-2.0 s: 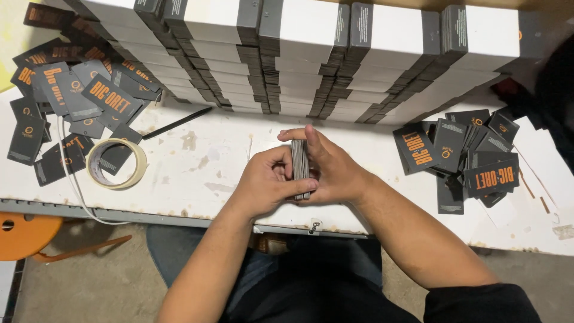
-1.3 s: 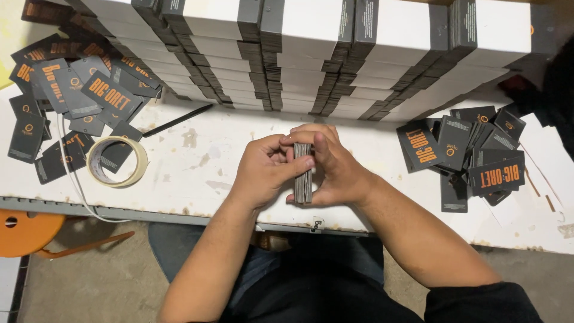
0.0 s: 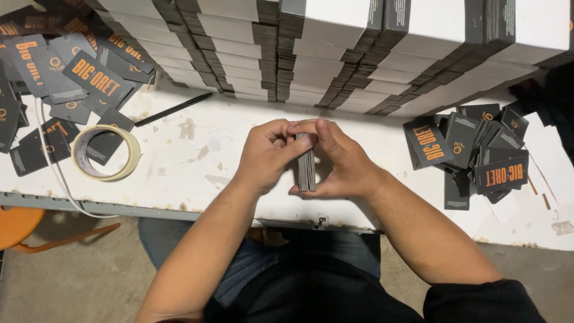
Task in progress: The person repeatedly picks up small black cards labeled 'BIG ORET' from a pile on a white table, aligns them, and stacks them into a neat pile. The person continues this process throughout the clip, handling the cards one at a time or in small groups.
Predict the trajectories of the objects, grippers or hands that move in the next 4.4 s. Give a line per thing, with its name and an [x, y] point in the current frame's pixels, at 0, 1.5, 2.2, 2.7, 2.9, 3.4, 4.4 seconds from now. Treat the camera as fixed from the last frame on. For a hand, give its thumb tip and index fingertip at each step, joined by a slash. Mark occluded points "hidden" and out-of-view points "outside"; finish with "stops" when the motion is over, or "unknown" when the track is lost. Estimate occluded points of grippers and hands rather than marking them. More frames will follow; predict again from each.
stack of black BIG ORET cards: [306, 164] [307, 148] [308, 147] [306, 161] [304, 141] [317, 150] [319, 143]
left hand: [313, 140]/[297, 149] [288, 131]/[291, 143] [287, 128]/[288, 130] [317, 175]/[292, 159] [326, 171]/[292, 155] [329, 175]/[297, 168] [316, 162]/[299, 154]
right hand: [289, 188]/[313, 118] [290, 176]/[292, 131] [292, 173]/[294, 123] [287, 189]/[319, 149] [295, 202]/[356, 107] [301, 172]/[307, 141] [302, 154]/[318, 112]

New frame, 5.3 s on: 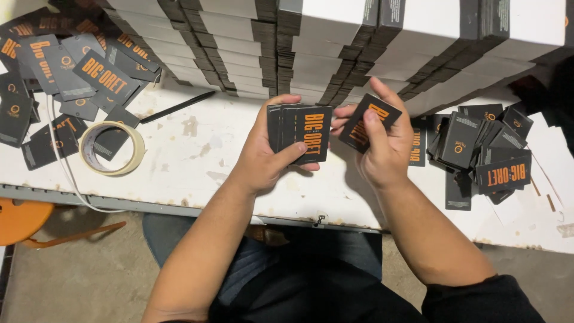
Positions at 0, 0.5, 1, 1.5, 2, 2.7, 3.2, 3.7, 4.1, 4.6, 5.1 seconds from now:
stack of black BIG ORET cards: [300, 133] [308, 134] [313, 134] [296, 129] [312, 133] [314, 133] [295, 128] [293, 128] [312, 136] [295, 129] [294, 131]
left hand: [306, 147]/[298, 99] [304, 143]/[302, 99] [314, 149]/[306, 105] [304, 144]/[296, 94] [301, 143]/[301, 100] [319, 148]/[317, 107] [302, 137]/[305, 120] [298, 134]/[305, 118] [312, 152]/[314, 132] [303, 139]/[304, 125] [297, 138]/[312, 118]
right hand: [370, 112]/[375, 81] [327, 122]/[326, 100] [312, 138]/[321, 100] [352, 110]/[345, 93] [326, 122]/[325, 103] [315, 132]/[317, 116] [361, 109]/[359, 92] [337, 118]/[336, 95] [314, 136]/[320, 106] [354, 112]/[356, 91] [341, 114]/[341, 93]

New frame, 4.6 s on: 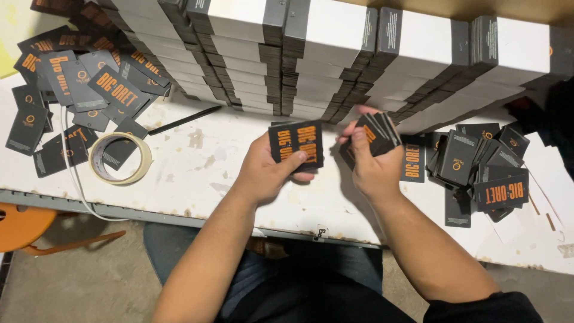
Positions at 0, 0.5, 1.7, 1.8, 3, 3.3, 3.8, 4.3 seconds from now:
stack of black BIG ORET cards: [298, 144] [297, 145] [320, 149] [322, 149] [322, 150] [324, 149] [319, 147] [314, 164]
left hand: [306, 154]/[306, 140] [300, 153]/[315, 134] [314, 159]/[318, 151] [297, 149]/[311, 144] [309, 160]/[318, 124] [310, 160]/[337, 134] [306, 165]/[330, 136] [323, 176]/[333, 131]
right hand: [354, 129]/[357, 109] [342, 131]/[343, 111] [314, 150]/[322, 120] [320, 146]/[328, 118] [304, 169]/[317, 137] [311, 160]/[325, 138] [317, 167]/[323, 147] [309, 180]/[309, 159]

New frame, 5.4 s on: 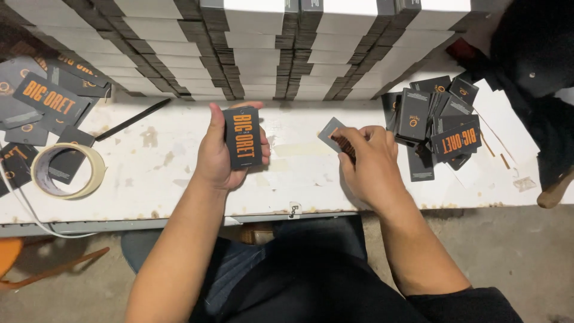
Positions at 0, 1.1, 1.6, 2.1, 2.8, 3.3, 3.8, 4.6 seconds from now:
stack of black BIG ORET cards: [243, 137] [249, 136] [253, 137] [267, 141] [258, 148] [260, 150] [269, 156] [266, 150]
single black BIG ORET card: [414, 114] [414, 114] [411, 114] [319, 155] hidden hidden hidden hidden
single black BIG ORET card: hidden hidden hidden [425, 116] [424, 110] [437, 115] [291, 158] hidden
left hand: [209, 107]/[261, 104] [258, 146]/[251, 94] [259, 142]/[254, 96] [278, 146]/[276, 106] [277, 162]/[269, 121] [275, 156]/[267, 121] [288, 174]/[284, 135] [275, 159]/[277, 122]
right hand: [342, 157]/[336, 138] [357, 131]/[373, 102] [431, 130]/[424, 122] [323, 151]/[338, 126] [389, 144]/[403, 112] [452, 123]/[447, 118] [294, 144]/[299, 138] [405, 137]/[410, 129]

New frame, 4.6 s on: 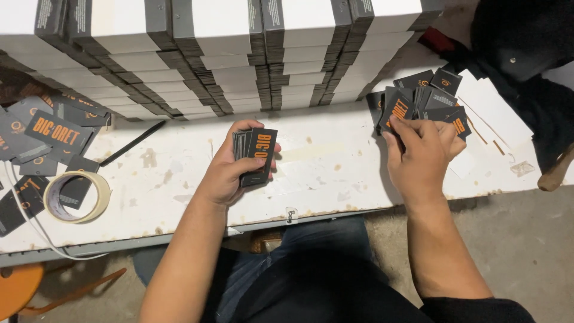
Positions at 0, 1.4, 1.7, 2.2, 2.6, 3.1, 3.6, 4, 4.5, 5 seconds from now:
stack of black BIG ORET cards: [255, 156] [257, 162] [259, 168] [256, 173] [259, 164] [258, 162] [255, 172] [259, 166] [257, 174] [254, 179]
left hand: [263, 164]/[262, 128] [266, 155]/[241, 109] [255, 147]/[245, 117] [266, 156]/[240, 132] [275, 174]/[247, 131] [272, 171]/[245, 128] [258, 151]/[236, 128] [272, 178]/[249, 120] [258, 155]/[251, 119] [263, 164]/[267, 150]
right hand: [389, 131]/[393, 122] [250, 201]/[240, 115] [250, 199]/[250, 120] [249, 215]/[241, 125] [247, 195]/[256, 115] [249, 196]/[240, 122] [249, 203]/[253, 122] [251, 196]/[263, 116] [247, 206]/[251, 129] [250, 205]/[245, 145]

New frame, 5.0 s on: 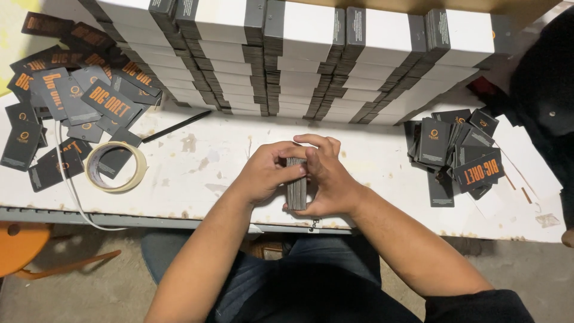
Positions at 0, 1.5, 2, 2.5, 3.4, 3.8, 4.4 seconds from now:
stack of black BIG ORET cards: [297, 183] [289, 150] [302, 148] [301, 146] [302, 149] [304, 149] [308, 150]
left hand: [308, 171]/[311, 158] [292, 140]/[283, 125] [295, 162]/[310, 133] [291, 162]/[306, 134] [297, 158]/[295, 140] [300, 156]/[299, 138] [298, 154]/[296, 142]
right hand: [283, 209]/[303, 148] [292, 166]/[299, 149] [315, 160]/[319, 147] [317, 156]/[323, 146] [314, 158]/[325, 149] [316, 158]/[321, 142] [315, 164]/[310, 129]

